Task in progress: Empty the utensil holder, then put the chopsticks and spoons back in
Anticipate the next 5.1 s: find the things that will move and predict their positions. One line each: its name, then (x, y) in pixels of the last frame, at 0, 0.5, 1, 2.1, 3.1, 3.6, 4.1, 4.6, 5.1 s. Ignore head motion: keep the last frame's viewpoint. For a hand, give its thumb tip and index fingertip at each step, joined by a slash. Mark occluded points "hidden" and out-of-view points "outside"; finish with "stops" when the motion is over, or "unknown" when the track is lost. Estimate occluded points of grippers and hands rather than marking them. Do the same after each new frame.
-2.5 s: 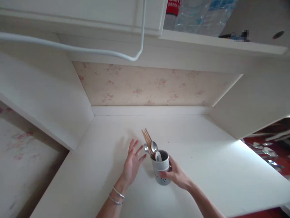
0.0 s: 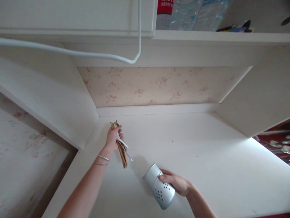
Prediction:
perforated metal utensil holder: (159, 186) (165, 176) (163, 175) (161, 172) (161, 173) (161, 174) (161, 175) (142, 134) (133, 115)
bunch of chopsticks and spoons: (121, 144) (119, 125) (115, 124) (113, 125) (113, 126) (115, 123) (113, 125) (110, 125) (110, 125)
left hand: (123, 126)/(121, 128) (128, 125)/(127, 121) (129, 124)/(128, 121) (119, 117)/(117, 115) (119, 116)/(116, 117) (125, 116)/(121, 117) (121, 118)/(121, 118) (118, 161)/(120, 162) (117, 163)/(119, 166)
right hand: (161, 177)/(151, 177) (168, 166)/(157, 170) (167, 165)/(155, 169) (165, 163)/(154, 167) (165, 164)/(153, 166) (165, 164)/(153, 167) (167, 171)/(154, 165) (143, 136)/(145, 129) (131, 118)/(137, 112)

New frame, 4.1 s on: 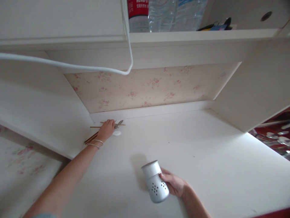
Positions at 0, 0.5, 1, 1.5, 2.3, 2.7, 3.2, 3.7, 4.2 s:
perforated metal utensil holder: (155, 182) (135, 139) (126, 119) (123, 120) stops
left hand: (115, 123)/(115, 122) (112, 170)/(114, 170) (111, 172)/(113, 175) (112, 170)/(115, 172) (140, 164)/(143, 164) stops
right hand: (161, 177)/(149, 171) (136, 140)/(139, 133) (125, 122)/(131, 115) (126, 130)/(133, 117) (142, 165)/(145, 174) (141, 165)/(141, 170) (141, 165)/(141, 172) stops

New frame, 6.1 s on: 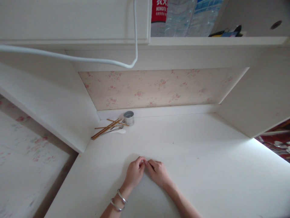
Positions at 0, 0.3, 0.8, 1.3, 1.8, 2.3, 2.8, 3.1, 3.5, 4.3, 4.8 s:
perforated metal utensil holder: (129, 118) (129, 118) (129, 118) (129, 118) (129, 118) (129, 118) (129, 118) (129, 118) (130, 120) (154, 151) (157, 155)
bunch of chopsticks and spoons: (110, 128) (110, 128) (110, 128) (111, 133) (112, 137) (111, 156) (106, 163) (104, 162) (104, 163) (110, 160) (111, 161)
wooden chopstick: hidden hidden hidden hidden (123, 132) (131, 156) (125, 163) (122, 159) (122, 163) stops
left hand: (144, 162)/(147, 162) (144, 162)/(147, 162) (123, 127)/(123, 128) unknown
right hand: (146, 162)/(147, 169) (146, 162)/(147, 169) (144, 162)/(145, 168) (145, 159)/(145, 164) (144, 160)/(146, 165) (145, 164)/(146, 170) (146, 153)/(146, 160) (135, 135)/(136, 131) (130, 124)/(132, 122) (159, 158)/(157, 155) (162, 165)/(158, 160)

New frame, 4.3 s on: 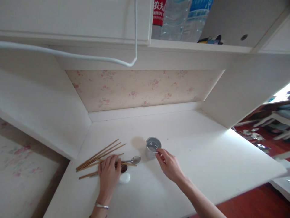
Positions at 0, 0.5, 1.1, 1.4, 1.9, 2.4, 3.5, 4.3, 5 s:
perforated metal utensil holder: (153, 148) (155, 151) (155, 152) (155, 152) (166, 152) (161, 151) (157, 149) stops
bunch of chopsticks and spoons: (109, 162) (109, 163) (108, 163) (112, 166) (128, 166) (129, 167) (127, 166) stops
wooden chopstick: (124, 163) (123, 163) (123, 163) (130, 166) (147, 169) (146, 168) (148, 166) (154, 129) (157, 135)
left hand: (119, 160)/(118, 156) (110, 156)/(109, 153) (110, 153)/(108, 147) (116, 157)/(115, 150) (133, 157)/(132, 150) (119, 160)/(119, 156) (140, 165)/(145, 168) (157, 131)/(156, 130) (156, 138)/(158, 137)
right hand: (157, 154)/(155, 152) (161, 160)/(157, 156) (163, 165)/(162, 156) (161, 164)/(159, 154) (170, 161)/(168, 158) (167, 160)/(164, 158) (172, 166)/(169, 162) (172, 165)/(168, 163) (171, 165)/(167, 166)

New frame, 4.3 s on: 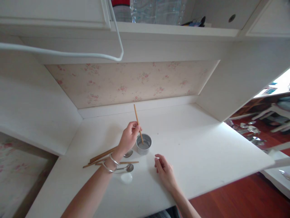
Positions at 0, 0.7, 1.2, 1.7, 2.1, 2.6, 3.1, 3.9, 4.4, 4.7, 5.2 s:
wooden chopstick: (138, 124) (143, 130) stops
wooden chopstick: (106, 153) (106, 153) (106, 153) (106, 153) (106, 153) (94, 151) (147, 120) (145, 130) stops
left hand: (139, 126)/(140, 126) (140, 133)/(143, 132) (131, 165)/(134, 165) (118, 167)/(122, 170) (115, 167)/(119, 163) (114, 167)/(118, 166) (115, 166)/(117, 163) (115, 165)/(117, 162) (109, 157)/(111, 155) (110, 152)/(112, 151) (111, 149)/(111, 151)
right hand: (156, 159)/(154, 157) (155, 159)/(153, 160) (148, 162)/(146, 162) (110, 150)/(110, 149) (113, 152)/(113, 151) (100, 149)/(99, 149) (145, 122)/(149, 114) (145, 130)/(144, 129) (147, 133)/(147, 129) (156, 141)/(155, 137) (158, 146)/(156, 143)

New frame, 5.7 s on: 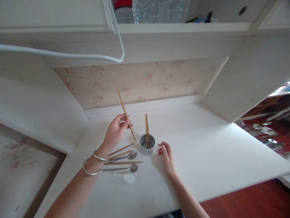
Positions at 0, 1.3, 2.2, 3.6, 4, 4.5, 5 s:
wooden chopstick: (126, 115) (145, 130) stops
wooden chopstick: (117, 151) (117, 151) (111, 154) (149, 128) stops
left hand: (129, 120)/(129, 117) (130, 146)/(132, 146) (114, 175)/(118, 173) (120, 175)/(124, 174) (112, 169)/(115, 167) (109, 155)/(110, 156) (113, 152)/(113, 155)
right hand: (164, 147)/(162, 143) (167, 147)/(164, 146) (120, 152)/(120, 153) (149, 128)/(148, 126) (149, 133)/(149, 128) (148, 148)/(155, 132) (146, 154)/(151, 139)

